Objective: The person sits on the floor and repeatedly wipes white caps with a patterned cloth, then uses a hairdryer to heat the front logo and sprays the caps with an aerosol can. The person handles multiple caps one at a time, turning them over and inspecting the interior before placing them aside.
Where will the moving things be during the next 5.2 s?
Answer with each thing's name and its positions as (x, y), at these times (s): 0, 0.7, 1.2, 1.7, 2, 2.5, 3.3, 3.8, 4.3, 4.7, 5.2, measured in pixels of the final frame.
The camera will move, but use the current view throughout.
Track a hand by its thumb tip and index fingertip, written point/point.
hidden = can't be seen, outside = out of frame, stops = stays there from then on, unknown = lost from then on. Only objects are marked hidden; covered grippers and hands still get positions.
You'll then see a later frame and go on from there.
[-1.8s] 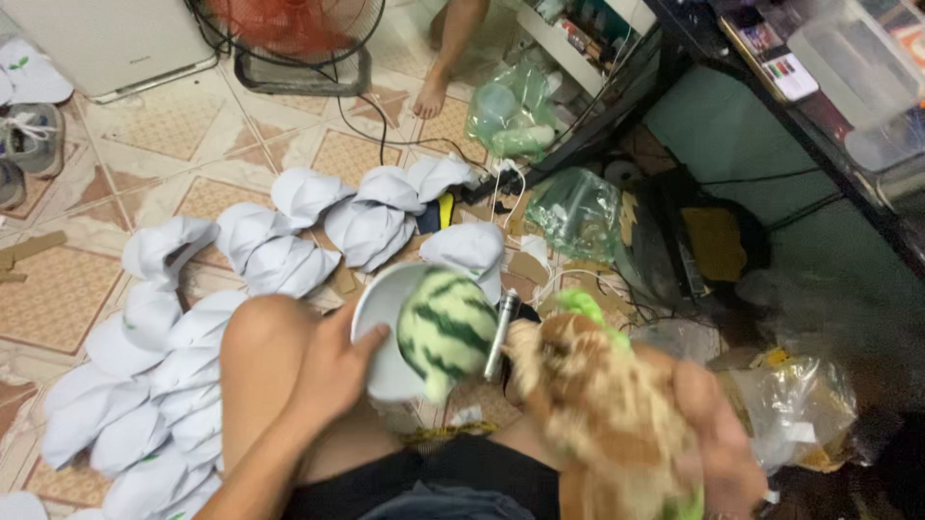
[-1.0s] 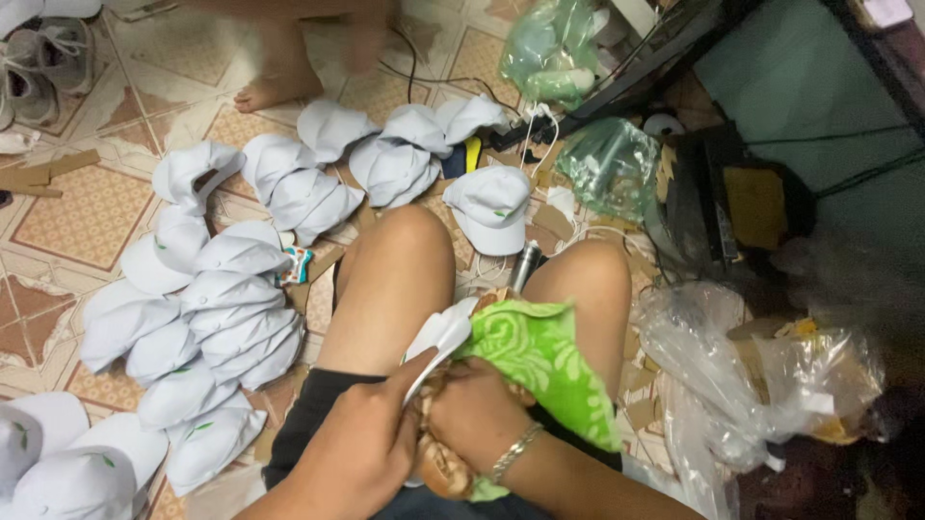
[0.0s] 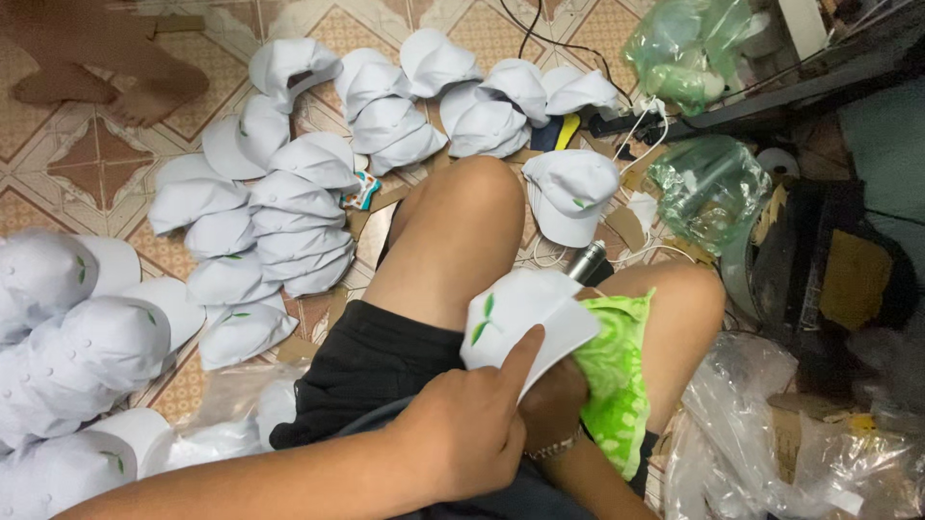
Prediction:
white cap with green sprout logo: (520, 325) (526, 340) (533, 341) (527, 333) (514, 325) (516, 334) (519, 366) (518, 397) (511, 377) (518, 375) (547, 336)
green and brown patterned cloth: (614, 368) (616, 349) (617, 393) (609, 380) (565, 383) hidden hidden hidden hidden (493, 490) (508, 468)
watermelon-patterned ball: hidden hidden hidden hidden hidden hidden hidden hidden hidden (546, 466) (530, 419)
left hand: (508, 428)/(519, 325) (527, 409)/(517, 393) (517, 419)/(514, 394) (494, 423)/(504, 373) (492, 404)/(495, 349) (485, 426)/(530, 337) (437, 446)/(506, 383) (462, 450)/(534, 436) (442, 392)/(418, 370) (466, 430)/(481, 377) (521, 398)/(568, 363)
right hand: (497, 363)/(514, 332) (500, 398)/(499, 377) (498, 415)/(508, 375) (485, 401)/(486, 364) (563, 380)/(593, 355) (482, 362)/(483, 340) (518, 409)/(543, 370) (560, 368)/(601, 324) (580, 369)/(632, 335) (546, 390)/(617, 338) (545, 378)/(562, 373)

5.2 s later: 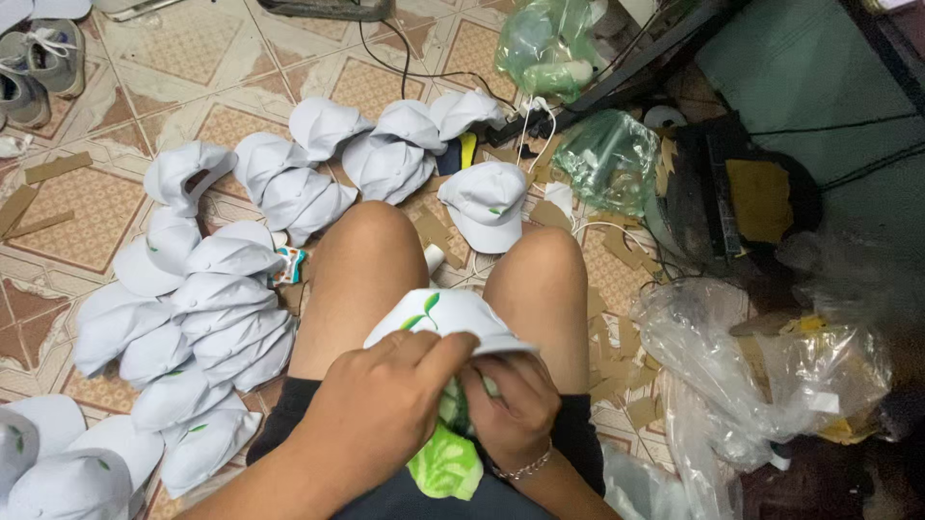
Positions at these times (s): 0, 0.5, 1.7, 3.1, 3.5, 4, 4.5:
white cap with green sprout logo: (448, 325) (448, 397) (501, 316) (376, 86) (371, 65) (372, 19) (430, 42)
green and brown patterned cloth: (445, 455) (436, 507) (412, 311) (372, 168) hidden hidden hidden
white handheld dryer: (434, 260) (434, 260) (434, 260) (434, 260) (390, 227) (487, 150) (674, 22)
left hand: (435, 387)/(463, 341) (420, 488)/(453, 456) (489, 413)/(475, 354) (368, 125)/(371, 104) (369, 113)/(364, 87) (372, 82)/(369, 33) (414, 105)/(421, 61)
right hand: (467, 364)/(476, 354) (489, 361)/(502, 326) (500, 308)/(501, 274) (422, 294)/(428, 279) (405, 301)/(410, 288) (470, 206)/(477, 192) (581, 130)/(579, 129)

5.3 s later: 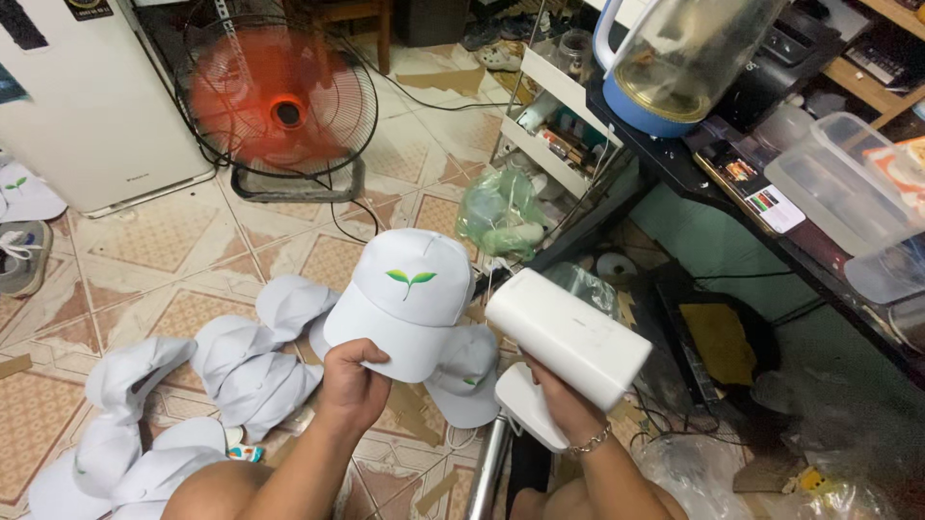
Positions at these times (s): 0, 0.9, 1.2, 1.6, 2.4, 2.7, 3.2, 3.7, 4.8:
white cap with green sprout logo: (402, 300) (408, 315) (407, 318) (404, 320) (407, 326) (408, 331) (407, 333) (404, 330) (423, 320)
white handheld dryer: (561, 350) (531, 337) (531, 338) (540, 334) (530, 348) (502, 375) (505, 374) (507, 376) (524, 354)
left hand: (380, 354)/(389, 300) (390, 374)/(397, 343) (384, 379)/(389, 357) (378, 384)/(375, 374) (382, 390)/(388, 366) (387, 389)/(386, 382) (387, 390)/(388, 382) (379, 390)/(392, 349) (413, 396)/(411, 347)
right hand: (529, 351)/(523, 354) (513, 363)/(522, 340) (510, 366)/(522, 337) (514, 356)/(524, 333) (507, 370)/(518, 351) (483, 399)/(497, 354) (497, 371)/(510, 353) (483, 392)/(496, 364) (501, 375)/(521, 342)

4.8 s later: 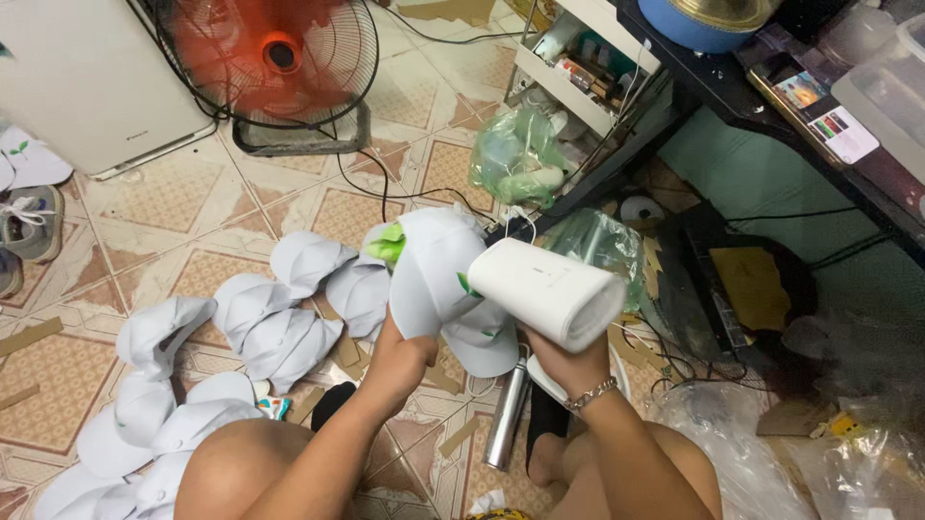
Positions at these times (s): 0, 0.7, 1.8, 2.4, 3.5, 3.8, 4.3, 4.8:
white cap with green sprout logo: (437, 270) (446, 274) (445, 279) (450, 278) (451, 283) (441, 274) (464, 284) (468, 295)
green and brown patterned cloth: (386, 246) (412, 248) (404, 249) (405, 238) (394, 246) (387, 243) (418, 261) hidden
watermelon-patterned ball: hidden (400, 276) (398, 276) hidden hidden hidden (425, 237) (420, 268)
white handheld dryer: (546, 299) (541, 293) (552, 291) (575, 270) (606, 258) (600, 274) (578, 279) (571, 284)
left hand: (431, 347)/(426, 298) (434, 361)/(440, 294) (432, 369)/(436, 296) (420, 370)/(422, 282) (414, 359)/(424, 290) (423, 320)/(412, 272) (416, 350)/(413, 264) (450, 313)/(461, 306)
right hand: (520, 322)/(540, 289) (518, 319)/(539, 281) (527, 321)/(540, 279) (552, 297)/(557, 288) (564, 265)/(575, 264) (561, 279)/(570, 276) (538, 273)/(547, 277) (526, 292)/(542, 286)

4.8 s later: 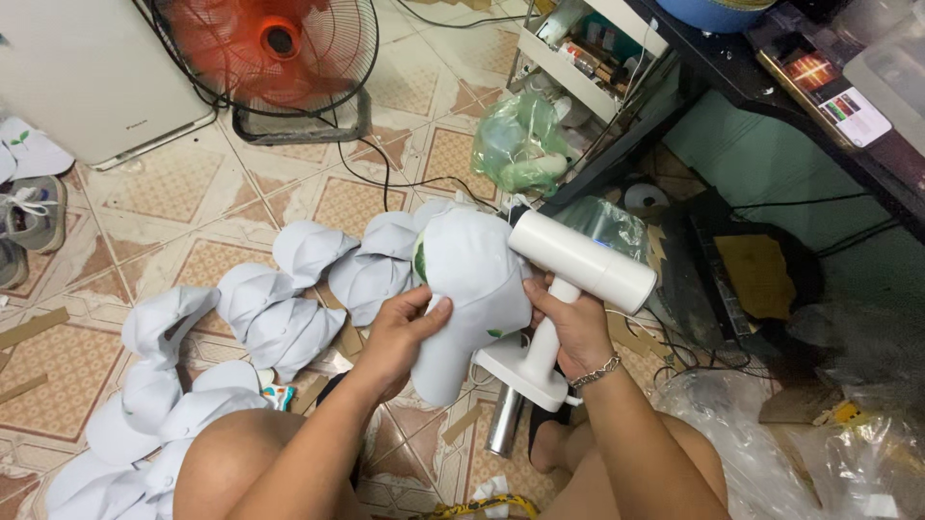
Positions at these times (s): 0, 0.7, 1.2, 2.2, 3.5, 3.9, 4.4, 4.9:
white cap with green sprout logo: (468, 289) (424, 276) (425, 279) (422, 276) (429, 298) (431, 302) (448, 300) (441, 295)
watermelon-patterned ball: (421, 261) (375, 267) (377, 274) (365, 273) (381, 265) (384, 266) hidden hidden
white handheld dryer: (572, 279) (504, 312) (524, 300) (543, 290) (550, 293) (549, 292) (601, 269) (576, 280)
left hand: (450, 306)/(461, 300) (413, 285)/(412, 294) (415, 291)/(412, 302) (399, 295)/(410, 277) (398, 299)/(416, 274) (399, 296)/(416, 276) (379, 285)/(405, 263) (375, 288)/(401, 271)
right hand: (527, 286)/(543, 280) (500, 344)/(527, 297) (510, 321)/(518, 294) (519, 319)/(526, 293) (534, 325)/(534, 281) (535, 322)/(534, 280) (576, 295)/(585, 279) (546, 299)/(557, 271)

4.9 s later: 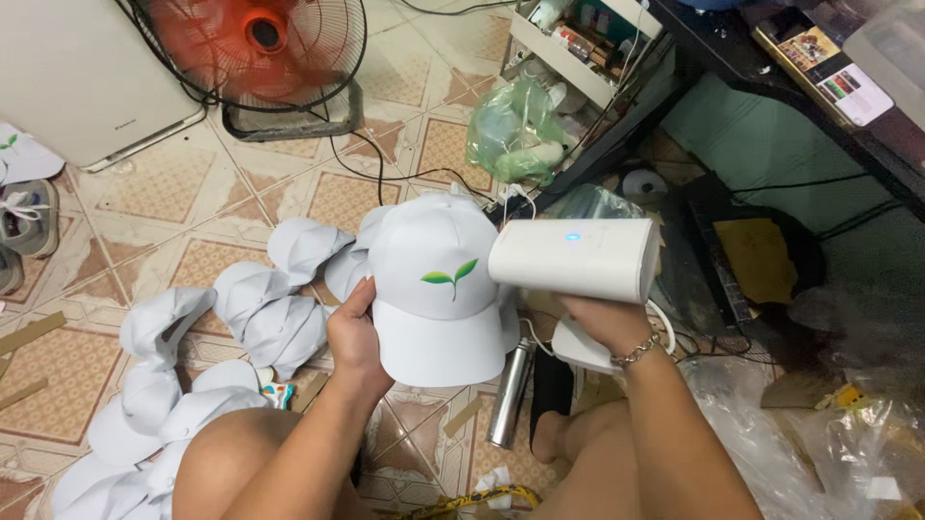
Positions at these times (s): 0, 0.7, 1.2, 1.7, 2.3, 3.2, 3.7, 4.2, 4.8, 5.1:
white cap with green sprout logo: (437, 286) (422, 278) (419, 273) (387, 260) (353, 255) (410, 257) (437, 254) (460, 262) (441, 259) (442, 262)
white handheld dryer: (574, 267) (539, 292) (550, 280) (538, 270) (414, 381) (442, 388) stops
silver aerosol can: (510, 396) (510, 396) (510, 396) (510, 396) (510, 396) (506, 391) (583, 272) (583, 248) (501, 285) (539, 259)
left hand: (369, 281)/(395, 263) (359, 282)/(381, 259) (354, 278)/(374, 254) (313, 275)/(342, 246) (292, 262)/(320, 243) (358, 245)/(379, 236) (382, 248)/(402, 235) (400, 254)/(418, 238) stops
right hand: (544, 287)/(554, 258) (512, 309)/(521, 287) (519, 301)/(520, 294) (509, 291)/(520, 279) (420, 379)/(422, 362) (494, 364)/(532, 352) (573, 266)/(637, 210) (561, 272)/(580, 211) (502, 293)/(496, 254) (528, 275)/(532, 232)

